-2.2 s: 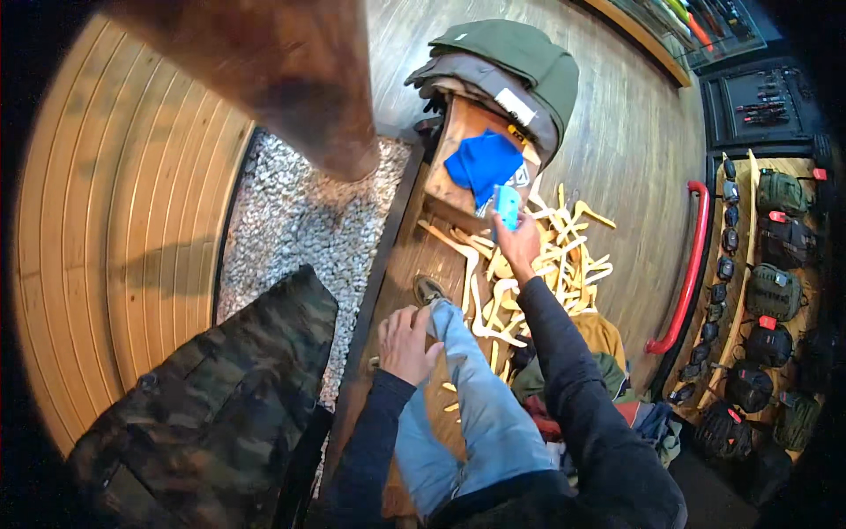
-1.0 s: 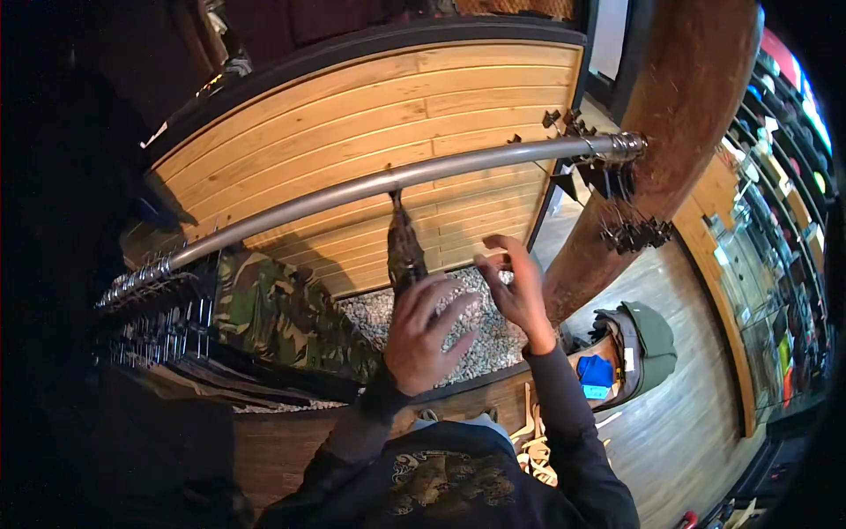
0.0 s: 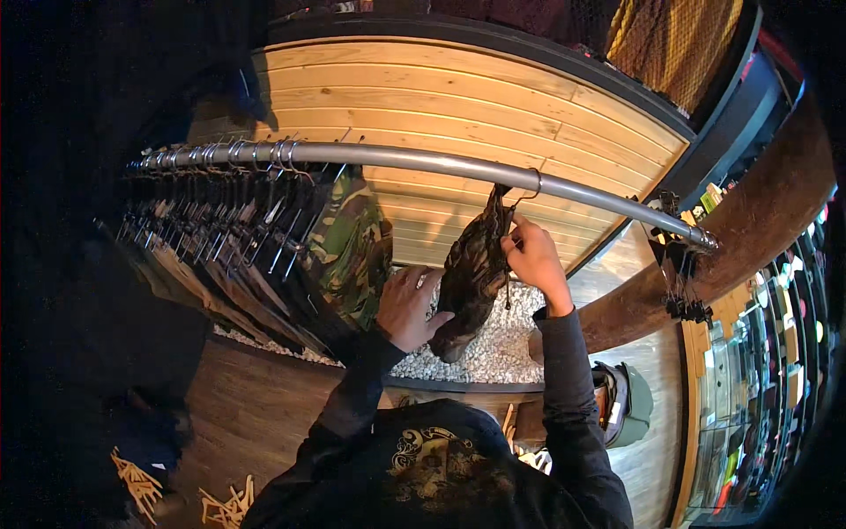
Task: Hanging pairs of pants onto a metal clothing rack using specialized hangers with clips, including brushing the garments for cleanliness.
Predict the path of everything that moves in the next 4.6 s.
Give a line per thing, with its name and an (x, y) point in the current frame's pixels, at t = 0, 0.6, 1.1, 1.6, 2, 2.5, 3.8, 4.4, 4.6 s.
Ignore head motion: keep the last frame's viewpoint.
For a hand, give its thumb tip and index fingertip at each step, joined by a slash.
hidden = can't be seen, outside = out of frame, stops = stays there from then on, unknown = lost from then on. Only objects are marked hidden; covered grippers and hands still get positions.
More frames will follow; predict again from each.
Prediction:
dark camouflage pants on a hanger: (472, 275) (412, 281) (378, 283) (362, 259) stops
black clip hanger: hidden hidden hidden hidden hidden (647, 241) (562, 239) (570, 228) (570, 228)
left hand: (450, 312)/(443, 268) (421, 295)/(388, 245) (379, 280)/(358, 250) (554, 305)/(567, 268) (616, 294)/(630, 258) (616, 270)/(635, 237) (557, 243)/(542, 238) (604, 295)/(613, 283) (624, 340)/(634, 332)
right hand: (506, 241)/(512, 216) (408, 224)/(416, 201) (343, 215)/(367, 179) (605, 262)/(627, 241) (648, 264)/(666, 253) (643, 244)/(646, 247) (597, 177)/(599, 208) (639, 301)/(636, 320) (655, 341)/(650, 357)

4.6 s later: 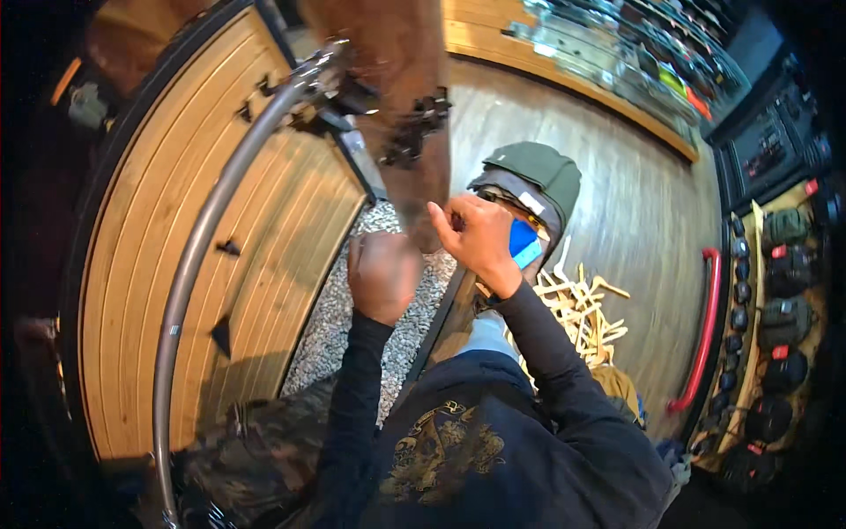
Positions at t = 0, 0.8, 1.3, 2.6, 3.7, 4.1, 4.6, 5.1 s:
olive green pants: (542, 172) (538, 164) (535, 155) (498, 303) (405, 344) (412, 423) (405, 441) (410, 431)
left hand: (407, 254)/(401, 238) (494, 210)/(496, 197) (495, 198)/(495, 186) (367, 311)/(348, 289) (378, 330)/(365, 339) (375, 361)/(390, 339) (355, 364)/(389, 368) (339, 361)/(385, 352)
right hand: (432, 208)/(452, 224) (524, 188)/(521, 180) (558, 167)/(559, 166) (628, 212)/(630, 206) (369, 353)/(378, 334) (421, 367)/(427, 342) (417, 380)/(407, 377) (444, 370)/(443, 377)

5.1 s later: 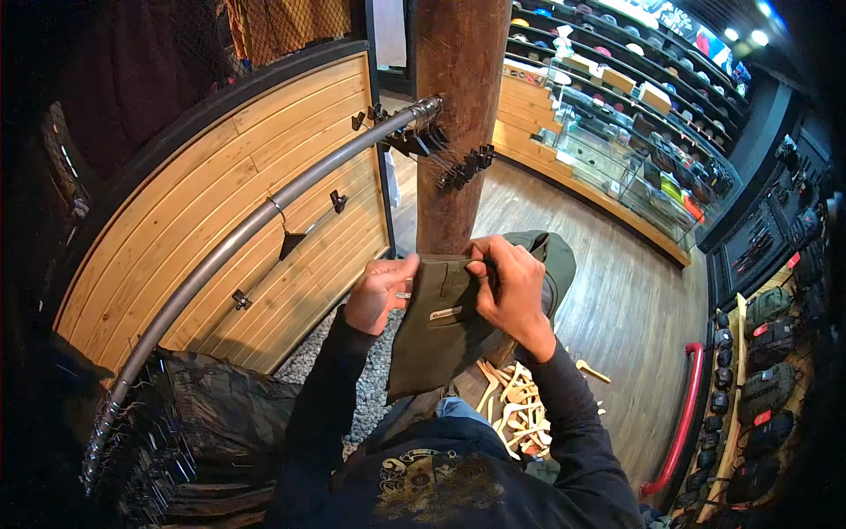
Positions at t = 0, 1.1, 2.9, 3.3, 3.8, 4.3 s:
black clip hanger: (291, 242) (291, 242) (281, 241) (299, 241) (298, 238) (315, 228)
olive green pants: (439, 324) (418, 304) (311, 327) (319, 337) (308, 335) (306, 329)
left hand: (407, 253)/(432, 269) (375, 277)/(371, 272) (268, 331)/(265, 336) (281, 329)/(272, 320) (277, 327)/(268, 321) (269, 323)/(259, 314)
right hand: (477, 267)/(480, 260) (466, 269)/(477, 240) (285, 247)/(289, 232) (251, 305)/(247, 287) (248, 292)/(245, 283) (274, 292)/(270, 288)

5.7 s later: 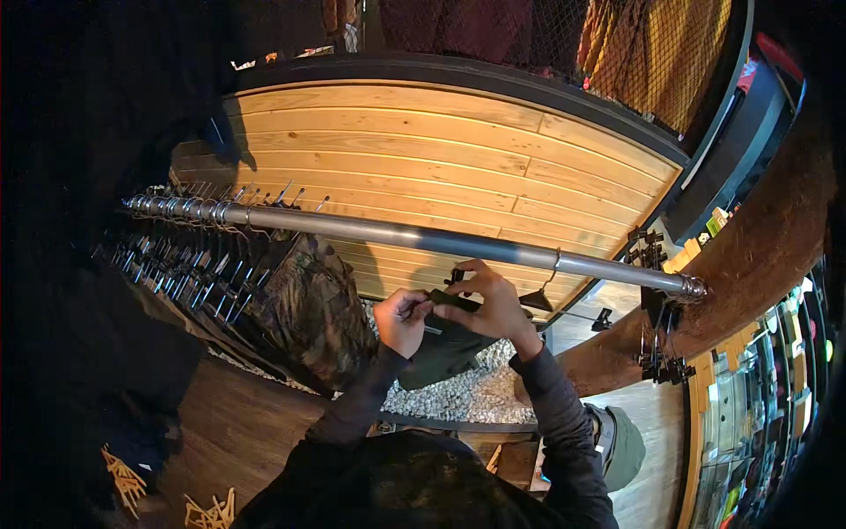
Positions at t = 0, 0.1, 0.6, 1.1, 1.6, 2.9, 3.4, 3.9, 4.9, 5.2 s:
black clip hanger: (535, 300) (535, 297) (532, 297) (527, 292) (526, 291) (522, 293) (521, 290) (503, 290) stops
olive green pants: (443, 344) (444, 346) (447, 351) (442, 352) (440, 354) (450, 340) (462, 332) (465, 343) (468, 344) (472, 343)
left hand: (427, 302)/(423, 299) (427, 299)/(424, 295) (429, 305)/(424, 300) (431, 309)/(427, 301) (430, 302)/(425, 294) (425, 300)/(423, 287) (420, 294)/(418, 282) (433, 299)/(436, 288) (430, 296)/(435, 286) (463, 286)/(425, 264)
right hand: (446, 303)/(451, 293) (446, 309)/(453, 298) (447, 292)/(450, 274) (451, 280)/(451, 267) (458, 286)/(453, 274) (506, 323)/(512, 318) (515, 293)/(531, 274) (487, 293)/(499, 286) (493, 299)/(504, 301) (495, 295)/(507, 302)

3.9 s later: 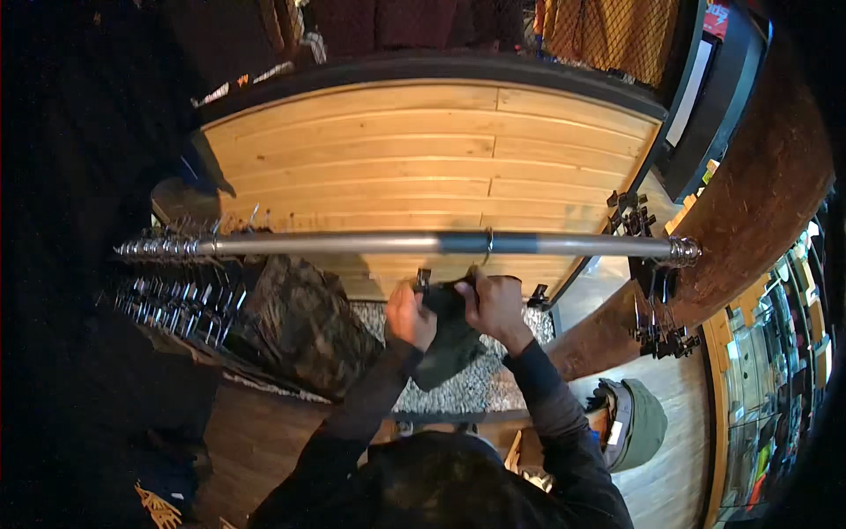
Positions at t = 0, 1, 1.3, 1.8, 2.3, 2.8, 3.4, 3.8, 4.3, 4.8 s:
black clip hanger: (478, 279) (471, 283) (470, 278) (477, 278) (472, 279) (465, 275) (464, 275) (464, 274) (459, 275) (458, 278)
olive green pants: (447, 337) (447, 339) (450, 337) (457, 334) (464, 338) (457, 334) (485, 338) (488, 335) (488, 353) (487, 357)
left hand: (411, 297)/(411, 286) (405, 295)/(408, 284) (433, 281)/(392, 265) (441, 286)/(405, 277) (431, 284)/(406, 279) (425, 282)/(400, 284) (425, 285)/(403, 283) (422, 282)/(399, 283) (522, 292)/(510, 281) (514, 295)/(513, 284)
right hand: (461, 285)/(473, 276) (465, 290)/(479, 290) (468, 286)/(483, 292) (476, 286)/(492, 288) (482, 291)/(500, 291) (504, 292)/(522, 265) (522, 300)/(565, 273) (515, 302)/(550, 269) (518, 308)/(548, 271) (517, 316)/(537, 269)

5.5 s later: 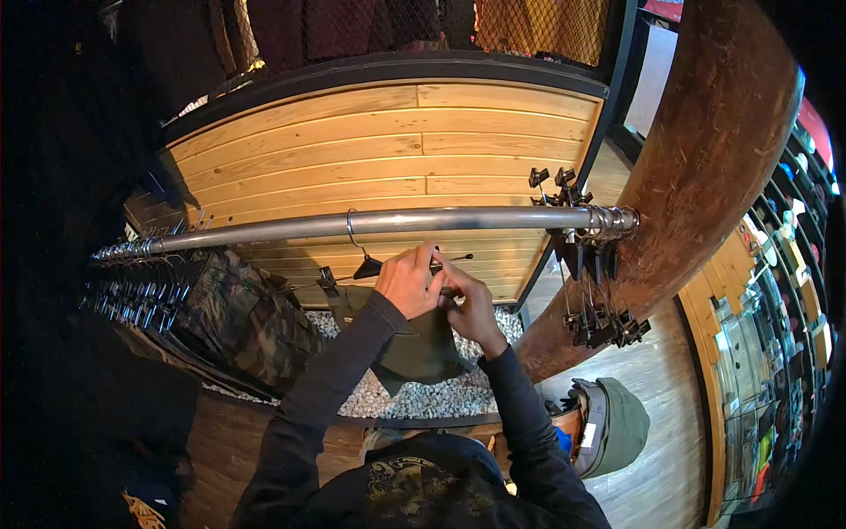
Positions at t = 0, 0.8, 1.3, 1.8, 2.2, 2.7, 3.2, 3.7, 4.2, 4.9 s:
olive green pants: (416, 344) (421, 340) (424, 340) (416, 345) (420, 346) (411, 328) (378, 324) (396, 333) (393, 326) (388, 332)
left hand: (440, 274)/(433, 237) (439, 275)/(444, 264) (434, 271)/(447, 254) (426, 277)/(437, 258) (433, 277)/(440, 257) (390, 281)/(382, 259) (339, 264)/(315, 237) (353, 260)/(333, 238) (347, 287)/(330, 258) (339, 294)/(319, 265)
right hand: (446, 300)/(440, 254) (458, 300)/(467, 272) (455, 300)/(471, 277) (447, 293)/(475, 279) (450, 280)/(483, 269) (467, 272)/(483, 254) (414, 285)/(418, 268) (403, 301)/(391, 280) (430, 265)/(428, 259) (424, 278)/(421, 267)

